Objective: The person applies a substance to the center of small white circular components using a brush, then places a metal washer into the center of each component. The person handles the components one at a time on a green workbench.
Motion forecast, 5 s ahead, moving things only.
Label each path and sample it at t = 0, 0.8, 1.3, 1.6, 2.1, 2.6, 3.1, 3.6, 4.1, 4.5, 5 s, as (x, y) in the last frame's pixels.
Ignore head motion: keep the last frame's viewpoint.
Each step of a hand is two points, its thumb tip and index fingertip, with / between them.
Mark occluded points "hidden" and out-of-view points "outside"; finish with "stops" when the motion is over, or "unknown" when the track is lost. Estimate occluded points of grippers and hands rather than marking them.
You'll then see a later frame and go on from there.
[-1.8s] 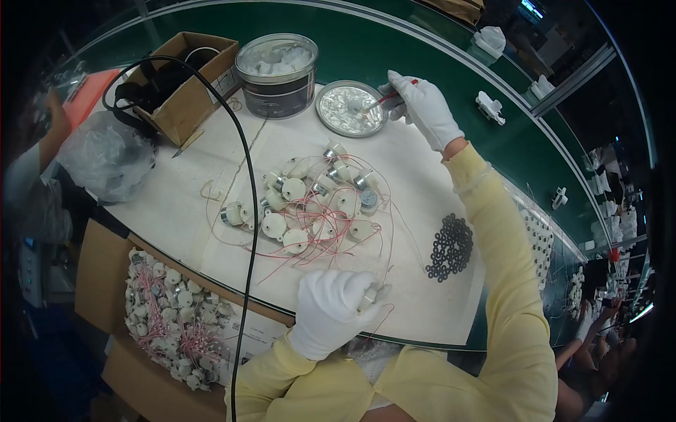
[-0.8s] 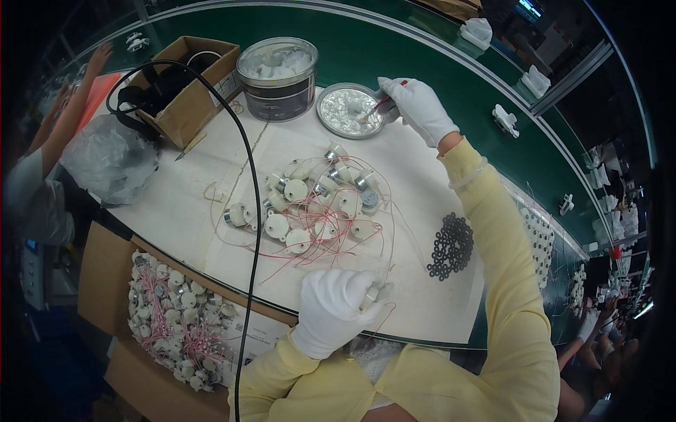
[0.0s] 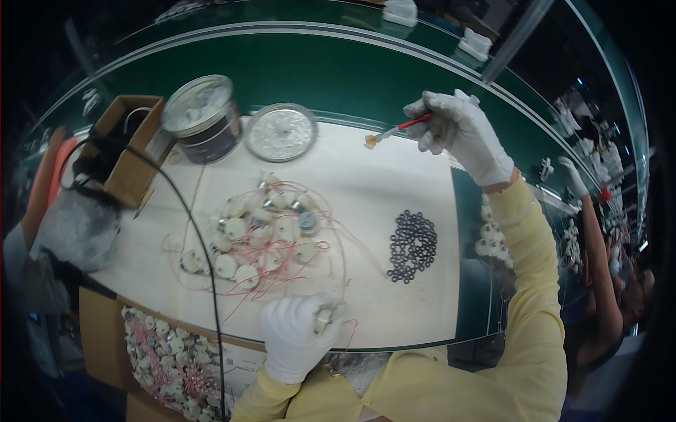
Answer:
small red-handled brush: (399, 128) (511, 188) (510, 187) (509, 188) (510, 188) (512, 190) (517, 185) (514, 188) (525, 190) (521, 191) (528, 194)
white round motor with pink wires: (324, 316) (276, 323) (273, 325) (273, 326) (272, 324) (270, 324) (269, 322) stops
left hand: (330, 307)/(325, 302) (283, 309)/(279, 302) (279, 310)/(275, 303) (280, 310)/(275, 301) (279, 308)/(271, 300) (276, 307)/(268, 298) (275, 305)/(266, 297) stops
right hand: (429, 92)/(407, 112) (529, 177)/(518, 180) (524, 175)/(512, 179) (523, 176)/(512, 178) (524, 177)/(513, 180) (527, 180)/(514, 183) (531, 176)/(518, 179) (529, 178)/(516, 182) (540, 182)/(527, 184) (535, 183)/(522, 185) (543, 186)/(530, 187)

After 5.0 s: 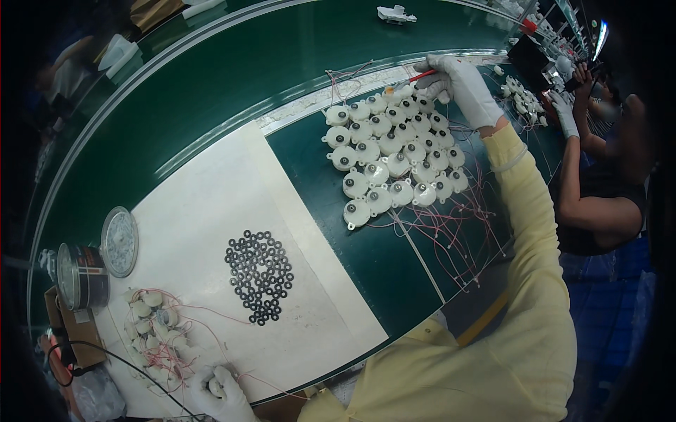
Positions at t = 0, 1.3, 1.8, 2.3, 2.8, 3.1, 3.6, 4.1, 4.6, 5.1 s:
small red-handled brush: (416, 78) (431, 70) (425, 75) (437, 76) (448, 77) (445, 83) stops
right hand: (429, 56)/(415, 68) (446, 51)/(432, 61) (437, 58)/(424, 68) (452, 59)/(438, 68) (462, 68)/(447, 67) (450, 82)/(438, 79) (451, 72)/(437, 73) (454, 61)/(439, 76) (458, 65)/(442, 78) (452, 63)/(439, 79)

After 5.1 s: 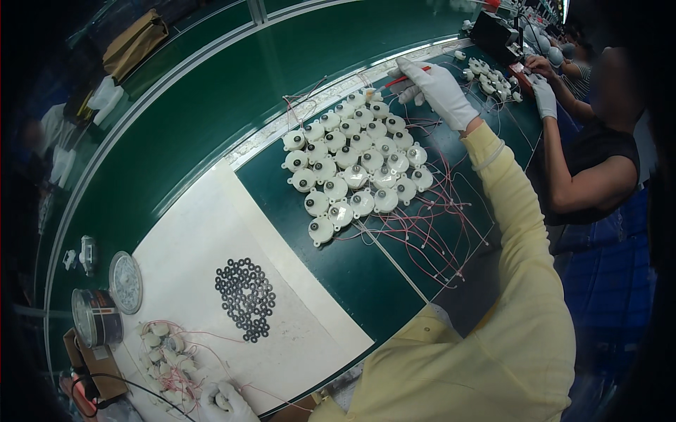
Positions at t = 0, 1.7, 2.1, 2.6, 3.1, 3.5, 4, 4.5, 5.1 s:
small red-handled brush: (397, 81) (335, 119) (326, 139) (339, 135) (338, 126) (348, 127) (355, 115) (354, 104) (359, 110)
right hand: (399, 61)/(392, 79) (331, 90)/(327, 113) (321, 118)/(318, 133) (336, 115)/(334, 131) (335, 103)/(334, 120) (351, 106)/(343, 118) (357, 88)/(352, 107) (349, 68)/(350, 96) (359, 83)/(355, 105)

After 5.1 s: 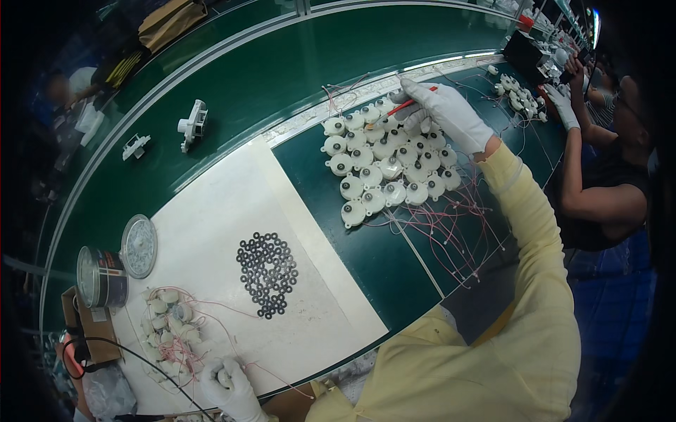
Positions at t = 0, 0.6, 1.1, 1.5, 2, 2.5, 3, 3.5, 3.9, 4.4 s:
small red-handled brush: (399, 108) (400, 112) (417, 102) (414, 109) (422, 112) (425, 101) (426, 102) (432, 106) (429, 102) (445, 98)
right hand: (403, 82)/(395, 103) (407, 88)/(395, 106) (426, 78)/(412, 95) (422, 87)/(410, 104) (433, 90)/(420, 105) (437, 76)/(421, 94) (433, 85)/(421, 98) (442, 91)/(429, 104) (437, 84)/(423, 97) (457, 86)/(442, 92)

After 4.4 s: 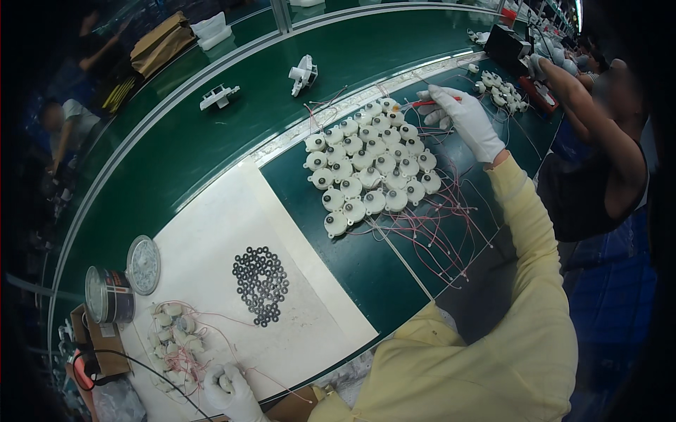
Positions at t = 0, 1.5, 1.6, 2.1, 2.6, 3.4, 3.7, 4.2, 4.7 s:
small red-handled brush: (421, 103) (423, 120) (422, 123) (364, 157) (348, 169) (348, 157) (347, 166) (350, 165) (368, 152)
right hand: (431, 89)/(419, 97) (438, 126)/(422, 119) (436, 132)/(420, 123) (400, 163)/(364, 157) (382, 166)/(351, 167) (391, 156)/(357, 155) (379, 162)/(350, 167) (379, 163)/(352, 165) (400, 149)/(370, 149)

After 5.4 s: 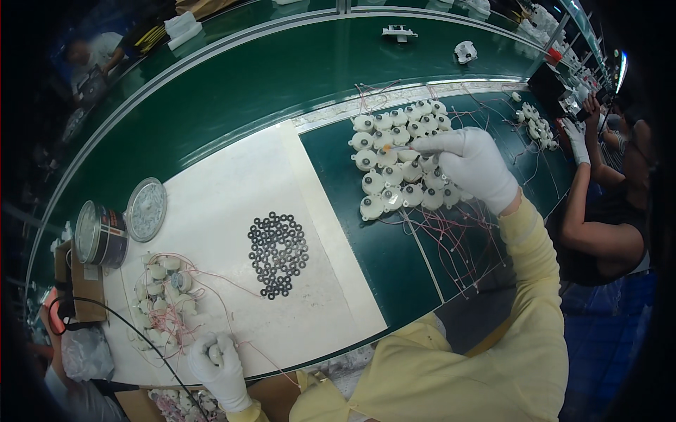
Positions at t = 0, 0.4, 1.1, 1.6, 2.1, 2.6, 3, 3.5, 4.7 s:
small red-handled brush: (414, 147) (423, 152) (435, 150) (437, 150) (444, 141) (443, 142) (445, 138) (449, 142) (457, 133)
right hand: (445, 156)/(418, 146) (450, 158)/(425, 147) (463, 158)/(438, 146) (463, 156)/(440, 146) (469, 150)/(447, 138) (463, 147)/(444, 137) (465, 148)/(445, 135) (472, 149)/(452, 142) (478, 141)/(459, 132)

